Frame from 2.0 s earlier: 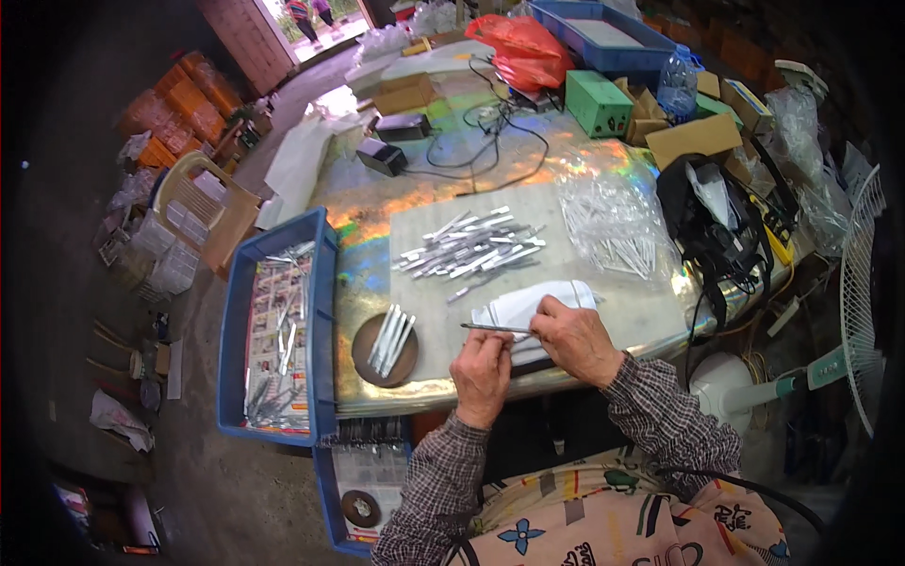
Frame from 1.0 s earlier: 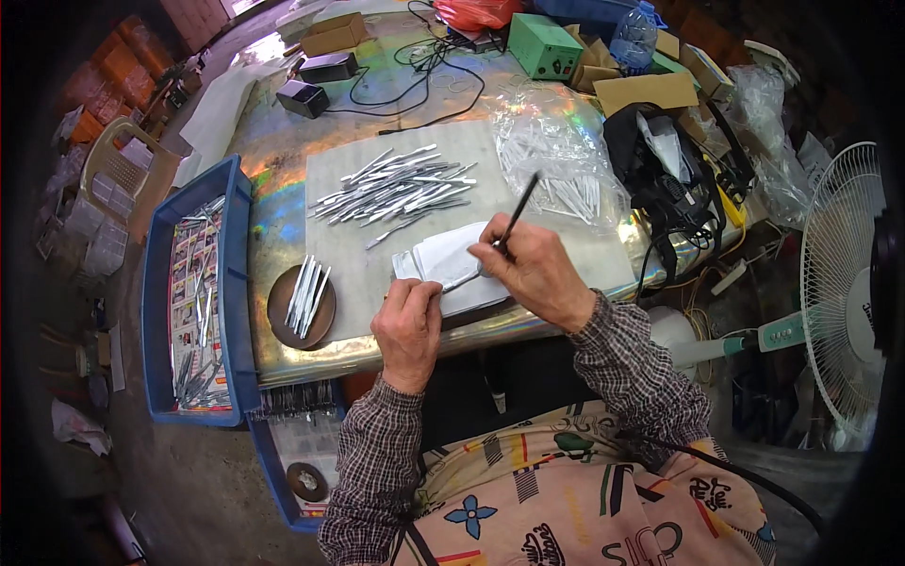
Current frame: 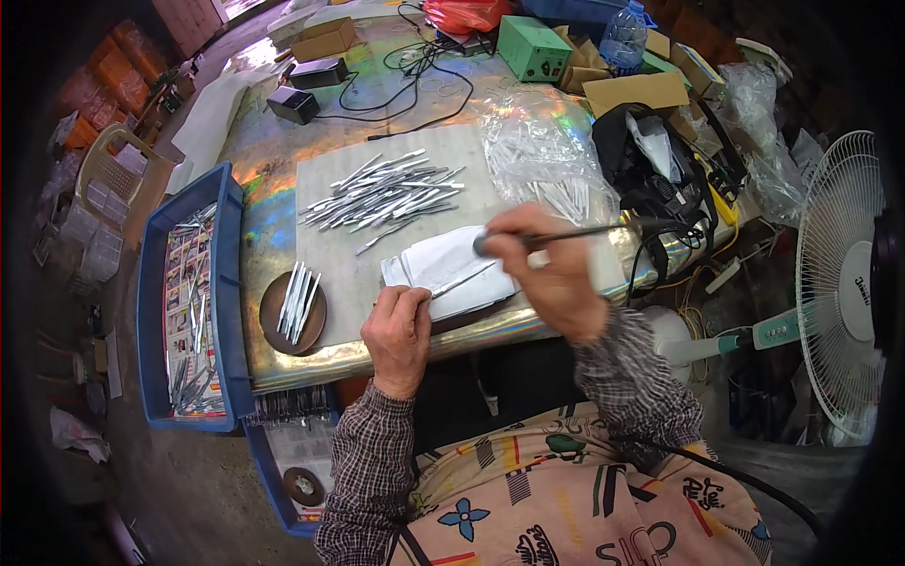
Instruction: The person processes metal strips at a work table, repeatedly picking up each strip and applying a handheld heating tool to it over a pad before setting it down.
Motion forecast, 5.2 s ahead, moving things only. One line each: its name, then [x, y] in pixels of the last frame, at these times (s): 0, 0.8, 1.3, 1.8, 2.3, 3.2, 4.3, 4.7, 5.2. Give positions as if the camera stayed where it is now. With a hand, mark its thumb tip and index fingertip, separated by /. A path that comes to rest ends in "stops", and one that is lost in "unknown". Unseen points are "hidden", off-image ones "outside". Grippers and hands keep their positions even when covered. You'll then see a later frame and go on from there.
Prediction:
black-handled screwdriver-like tool: [554, 236] [523, 222] [469, 269] [462, 275] [510, 245] [503, 244] [533, 204] [536, 218] [548, 212]
thin metal strip: [461, 280] [460, 281] [437, 296] [436, 297] [417, 280] [289, 293] hidden hidden hidden
thin metal strip: [382, 236] [382, 236] [382, 236] [382, 236] [382, 236] [382, 236] [392, 229] [389, 242] [419, 256]
left hand: [423, 302]/[423, 295] [423, 305]/[424, 298] [426, 307]/[424, 299] [427, 306]/[423, 299] [382, 314]/[380, 306] [327, 301]/[323, 293] [361, 255]/[361, 254] [360, 272]/[361, 269] [386, 291]/[388, 277]
right hand: [481, 247]/[494, 233] [488, 240]/[499, 238] [427, 291]/[441, 272] [424, 290]/[439, 273] [472, 264]/[483, 262] [467, 270]/[480, 256] [549, 220]/[548, 212] [556, 225]/[557, 226] [546, 231]/[540, 214]

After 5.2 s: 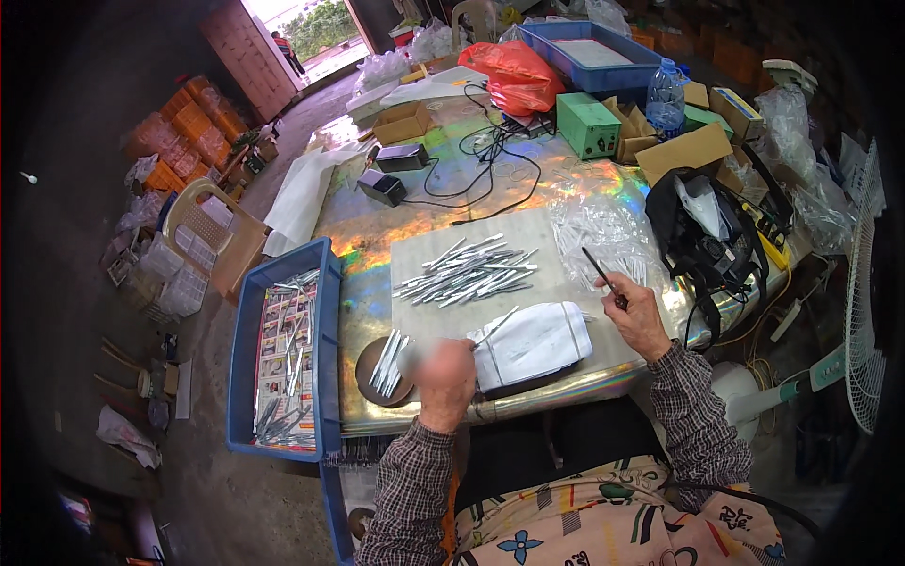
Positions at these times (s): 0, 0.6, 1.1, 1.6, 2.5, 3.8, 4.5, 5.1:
black-handled screwdriver-like tool: [608, 283] [578, 327] [540, 352] [521, 355] [552, 339] [569, 312] [576, 304] [521, 347]
thin metal strip: [496, 327] [533, 339] [524, 351] [519, 352] [526, 352] [527, 352] [531, 349] [507, 360]
left hand: [468, 355]/[470, 344] [500, 361]/[504, 348] [503, 360]/[501, 353] [504, 363]/[503, 354] stops
right hand: [607, 301]/[601, 286] [577, 339]/[574, 328] [558, 351]/[552, 344] [547, 349]/[538, 344] [545, 344]/[540, 335] [540, 330]/[554, 318] [551, 315]/[565, 312] [499, 356]/[514, 343]

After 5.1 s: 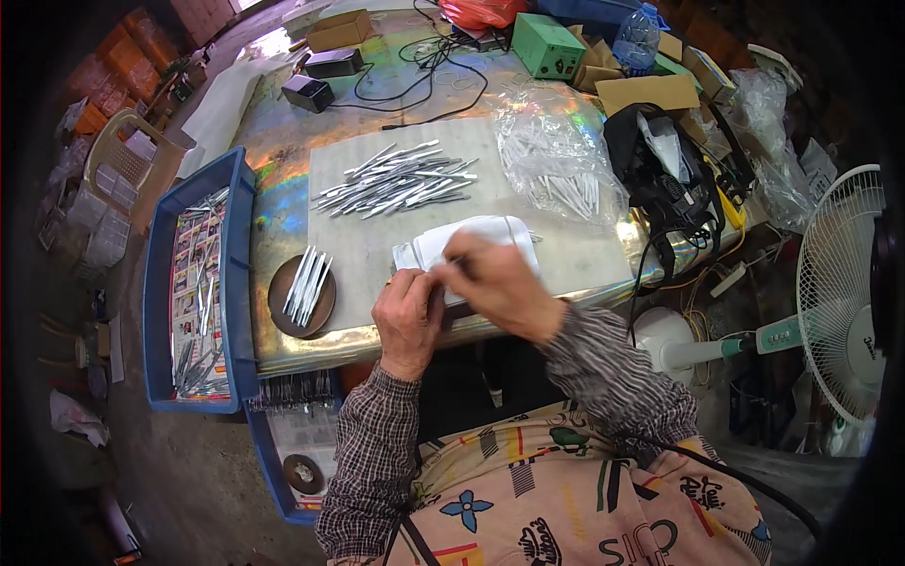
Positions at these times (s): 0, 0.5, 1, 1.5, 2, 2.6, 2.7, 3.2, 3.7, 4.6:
black-handled screwdriver-like tool: [461, 265] [460, 263] [525, 237] [518, 237] [521, 239] [527, 237] [528, 237] [541, 224] [543, 220] [547, 216]
thin metal strip: [443, 280] [447, 281] [444, 268] [316, 288] hidden hidden hidden hidden hidden hidden
bunch of metal strips: [307, 284] [307, 284] [307, 284] [307, 284] [310, 283] [309, 276] [311, 274] [347, 344] [292, 406] [293, 394]
left hand: [438, 290]/[436, 281] [441, 288]/[438, 280] [407, 296]/[406, 288] [309, 325]/[305, 322] [314, 311]/[287, 285] [316, 302]/[297, 287] [317, 299]/[299, 284] [346, 365]/[339, 345] [317, 420]/[304, 410] [304, 399]/[307, 401]
right hand: [435, 275]/[453, 259] [437, 270]/[456, 256] [484, 253]/[502, 251] [479, 256]/[496, 251] [482, 255]/[496, 251] [487, 251]/[500, 249] [488, 251]/[501, 248] [506, 235]/[509, 235] [509, 229]/[511, 231] [515, 226]/[516, 226]

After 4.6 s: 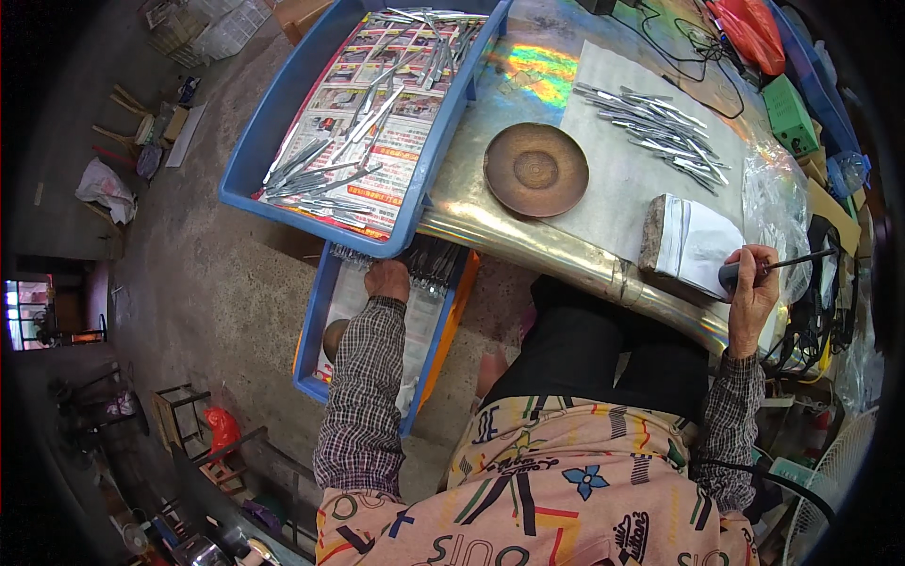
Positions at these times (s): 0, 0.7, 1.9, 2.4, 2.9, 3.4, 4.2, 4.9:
black-handled screwdriver-like tool: [771, 266] [770, 268] [773, 264] [771, 268] [772, 268] [772, 271] [751, 271] [736, 280]
left hand: [393, 268]/[393, 271] [399, 282]/[393, 268] [374, 259]/[369, 260] [389, 259]/[383, 270] [368, 248]/[369, 243] [393, 248]/[388, 259] [528, 267]/[526, 255] [622, 150]/[626, 141]
right hand: [744, 253]/[743, 253] [745, 253]/[742, 253] [746, 251]/[744, 251] [749, 252]/[743, 256] [746, 255]/[744, 256] [748, 255]/[745, 257] [729, 257]/[733, 261] [719, 265]/[728, 269]

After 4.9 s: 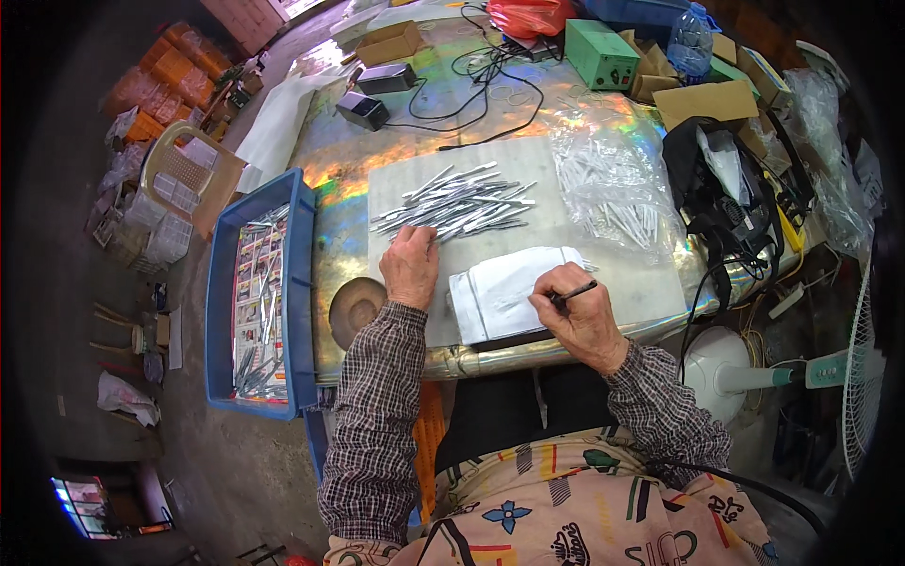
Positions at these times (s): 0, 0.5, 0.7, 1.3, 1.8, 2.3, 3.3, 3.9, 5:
black-handled screwdriver-like tool: [564, 297] [607, 285] [647, 252] [612, 221] [614, 235] [596, 262] [502, 298] [499, 304] [570, 246]
thin metal strip: hidden hidden hidden [438, 241] [442, 247] [512, 272] [506, 303] [506, 303] [519, 294]
left hand: [433, 245]/[432, 236] [424, 246]/[424, 239] [422, 251]/[421, 243] [425, 253]/[420, 247] [425, 258]/[424, 252] [479, 296]/[479, 287] [492, 308]/[490, 300] stops
right hand: [535, 298]/[545, 296] [572, 289]/[583, 287] [619, 260]/[621, 253] [625, 232]/[628, 235] [622, 251]/[625, 244] [606, 280]/[604, 268] [533, 297]/[527, 291] [530, 298]/[527, 296] [529, 271]/[542, 263]

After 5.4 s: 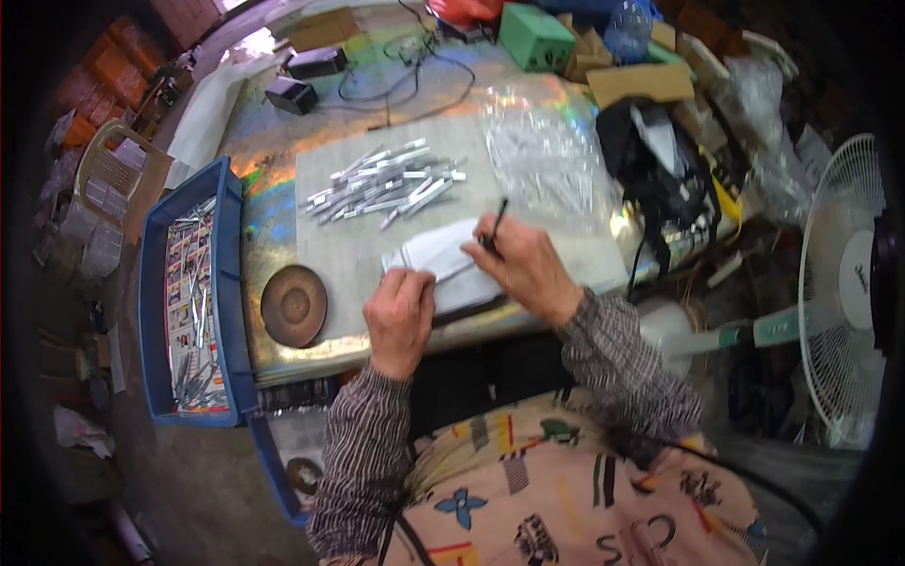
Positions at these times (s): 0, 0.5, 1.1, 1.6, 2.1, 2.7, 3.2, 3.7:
black-handled screwdriver-like tool: [493, 232] [568, 210] [521, 240] [510, 223] [451, 241] [494, 244] [551, 190] [543, 185]
thin metal strip: [455, 272] [461, 268] [466, 270] [457, 274] [435, 281] [447, 279] [338, 280] [290, 292]
left hand: [427, 286]/[426, 279] [423, 291]/[424, 283] [427, 293]/[428, 286] [428, 289]/[427, 281] [426, 291]/[425, 283] [424, 294]/[423, 285] [311, 316]/[309, 312] [276, 325]/[274, 322]
right hand: [465, 250]/[480, 236] [491, 225]/[507, 211] [487, 238]/[502, 225] [475, 242]/[489, 227] [428, 268]/[443, 248] [461, 264]/[479, 253] [561, 206]/[559, 199] [556, 198]/[561, 198]

